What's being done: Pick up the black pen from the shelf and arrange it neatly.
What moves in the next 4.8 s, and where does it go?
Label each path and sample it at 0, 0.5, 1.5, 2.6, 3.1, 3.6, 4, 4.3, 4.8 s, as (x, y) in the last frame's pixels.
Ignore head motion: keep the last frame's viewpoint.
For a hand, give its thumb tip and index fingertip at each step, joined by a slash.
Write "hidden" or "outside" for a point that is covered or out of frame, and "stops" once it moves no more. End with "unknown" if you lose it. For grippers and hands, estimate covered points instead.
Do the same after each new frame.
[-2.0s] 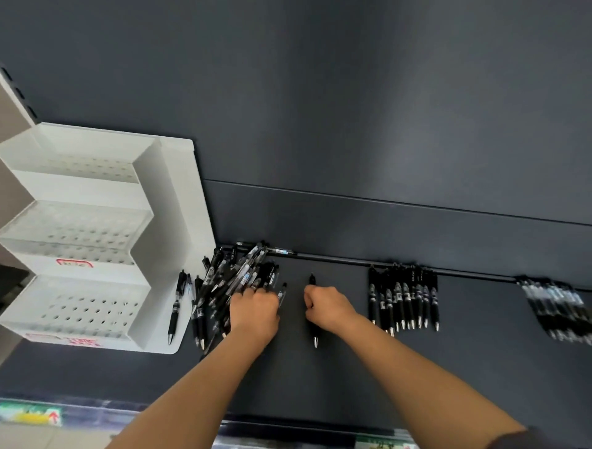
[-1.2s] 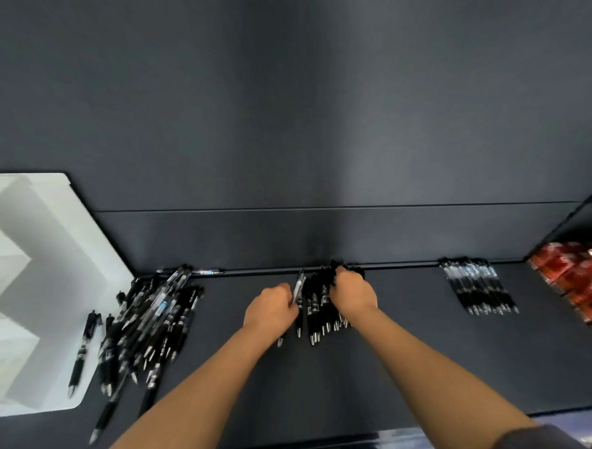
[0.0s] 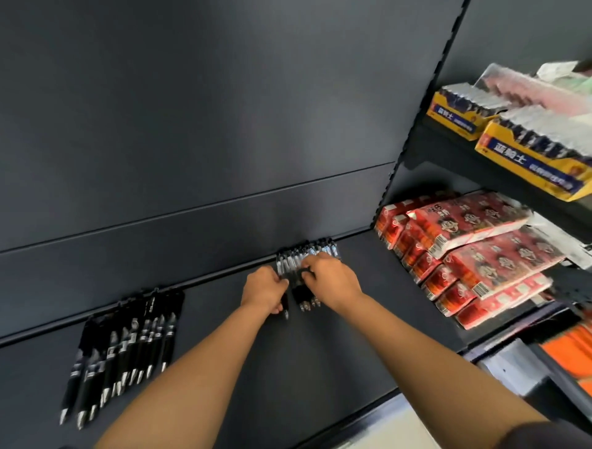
clear pen with black grip: hidden hidden hidden outside outside (28, 370) (139, 338) (168, 331) (283, 282)
black pen with silver tip: hidden hidden hidden hidden outside outside (73, 363) hidden hidden
left hand: (284, 280)/(281, 286) (288, 282)/(286, 278) outside outside outside outside (91, 351)/(85, 356) (100, 346)/(90, 339) (228, 296)/(224, 292)
right hand: (307, 270)/(302, 266) (311, 265)/(309, 261) outside/(2, 327) outside outside (18, 372)/(24, 338) (132, 337)/(131, 306) (163, 326)/(155, 298) (284, 275)/(281, 261)

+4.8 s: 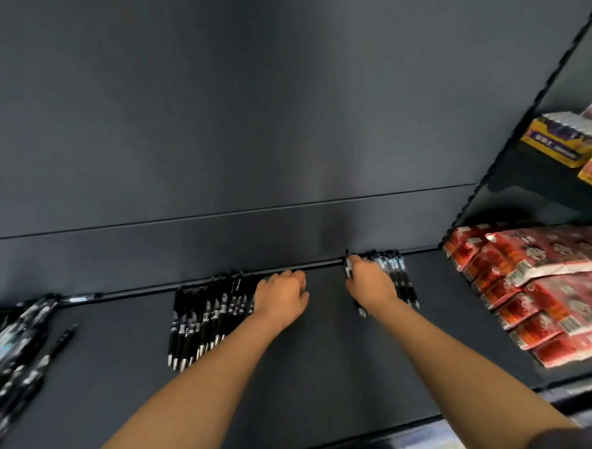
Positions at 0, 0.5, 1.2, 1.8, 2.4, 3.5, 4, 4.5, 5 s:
black pen with silver tip: (46, 359) (46, 359) (46, 359) (46, 359) (46, 359) (127, 349) (242, 314) hidden hidden
black pen with silver tip: outside outside outside outside outside (68, 324) (171, 302) hidden hidden
left hand: (306, 287)/(301, 283) (304, 281)/(300, 278) (94, 309)/(94, 301) outside (36, 360)/(43, 345) (71, 330)/(73, 326) (176, 308)/(169, 311) (202, 303)/(196, 297) (168, 300)/(164, 300)
right hand: (355, 277)/(353, 264) (359, 273)/(358, 264) (147, 291)/(150, 279) (55, 327)/(63, 317) (65, 345)/(72, 342) (112, 332)/(123, 296) (235, 298)/(241, 283) (251, 294)/(253, 296) (207, 283)/(211, 274)

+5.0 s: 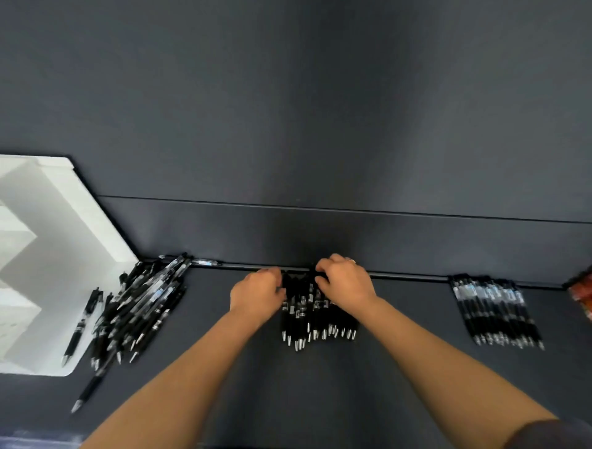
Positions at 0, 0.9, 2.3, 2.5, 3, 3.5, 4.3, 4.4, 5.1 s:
clear pen with black grip: hidden hidden (181, 270) (229, 287) (402, 330) (458, 317) hidden hidden hidden
clear pen with black grip: hidden hidden (214, 286) (270, 296) (445, 335) (511, 323) hidden hidden hidden
left hand: (281, 283)/(276, 281) (142, 296)/(142, 282) (186, 272)/(178, 275) (231, 289)/(232, 283) (409, 332)/(406, 325) (457, 310)/(459, 312) (491, 292)/(488, 303) (493, 298)/(486, 302) (337, 299)/(327, 302)
right hand: (317, 274)/(317, 265) (174, 288)/(179, 282) (213, 284)/(211, 275) (267, 295)/(263, 288) (443, 323)/(442, 318) (511, 306)/(503, 307) (510, 296)/(502, 293) (513, 297)/(504, 292) (373, 281)/(365, 269)

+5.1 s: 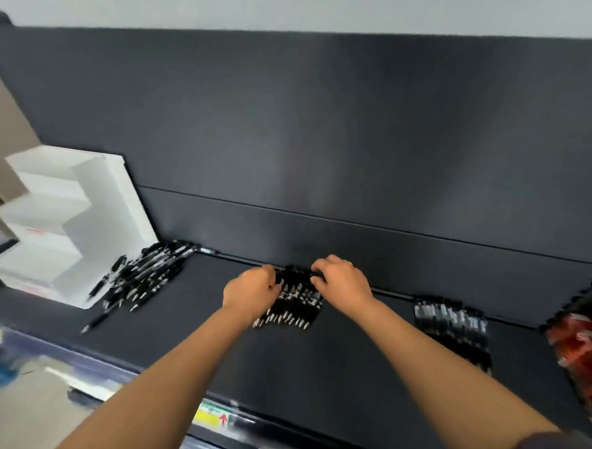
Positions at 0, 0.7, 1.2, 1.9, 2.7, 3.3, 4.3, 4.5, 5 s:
clear pen with black grip: hidden hidden hidden (184, 240) (376, 308) (435, 306) hidden hidden hidden
clear pen with black grip: hidden hidden (173, 252) (197, 248) (404, 306) (459, 322) hidden hidden hidden
left hand: (277, 280)/(270, 282) (156, 260)/(156, 258) (141, 265)/(142, 259) (178, 242)/(176, 244) (381, 301)/(377, 302) (438, 306)/(439, 290) (372, 280)/(367, 274) (308, 266)/(306, 260) (169, 258)/(169, 253)
right hand: (311, 272)/(311, 263) (184, 254)/(189, 252) (170, 254)/(173, 258) (198, 240)/(198, 242) (403, 294)/(406, 300) (462, 314)/(466, 323) (398, 284)/(402, 279) (330, 269)/(338, 267) (198, 256)/(206, 256)

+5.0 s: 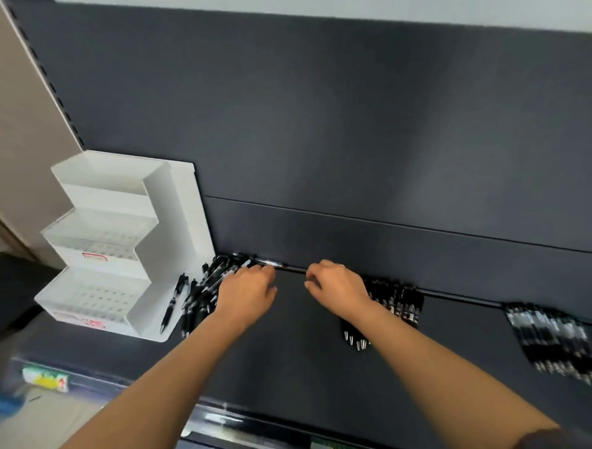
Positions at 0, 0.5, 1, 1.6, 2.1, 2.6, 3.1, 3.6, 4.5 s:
black pen with silver tip: (231, 316) (231, 316) (231, 316) (257, 313) (270, 285) (362, 304) hidden hidden hidden
black pen with silver tip: hidden hidden hidden hidden (250, 258) (327, 281) (368, 304) hidden hidden
left hand: (275, 282)/(270, 275) (215, 290)/(216, 285) (214, 286)/(217, 282) (219, 276)/(218, 273) (238, 271)/(236, 272) (315, 295)/(307, 299) (371, 306)/(370, 300) (367, 295)/(361, 288) (214, 278)/(217, 274)
right hand: (306, 277)/(308, 275) (255, 278)/(255, 278) (245, 289)/(237, 288) (257, 298)/(257, 288) (273, 280)/(271, 269) (362, 295)/(366, 293) (399, 300)/(398, 296) (388, 284)/(386, 274) (249, 271)/(252, 270)

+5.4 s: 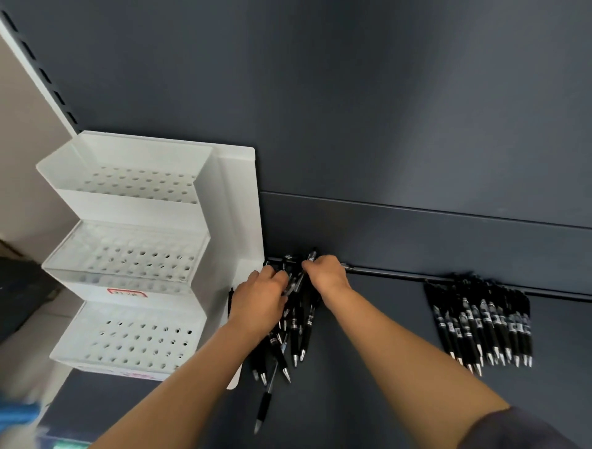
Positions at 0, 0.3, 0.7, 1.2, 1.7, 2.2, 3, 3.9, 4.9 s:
clear pen with black grip: (302, 274) (337, 273) (389, 299) (560, 328) outside outside hidden hidden hidden
black pen with silver tip: (309, 324) (313, 311) (360, 298) (498, 312) hidden hidden hidden hidden hidden
left hand: (286, 289)/(282, 279) (318, 307)/(306, 296) (353, 302)/(345, 299) (493, 321)/(493, 323) (514, 317)/(509, 304) outside/(580, 318) outside (350, 337)/(341, 321) (286, 308)/(284, 297)
right hand: (303, 263)/(310, 274) (342, 255)/(340, 263) (386, 273)/(385, 274) (554, 314)/(544, 302) outside/(588, 298) outside outside (407, 309)/(398, 298) (328, 275)/(325, 273)

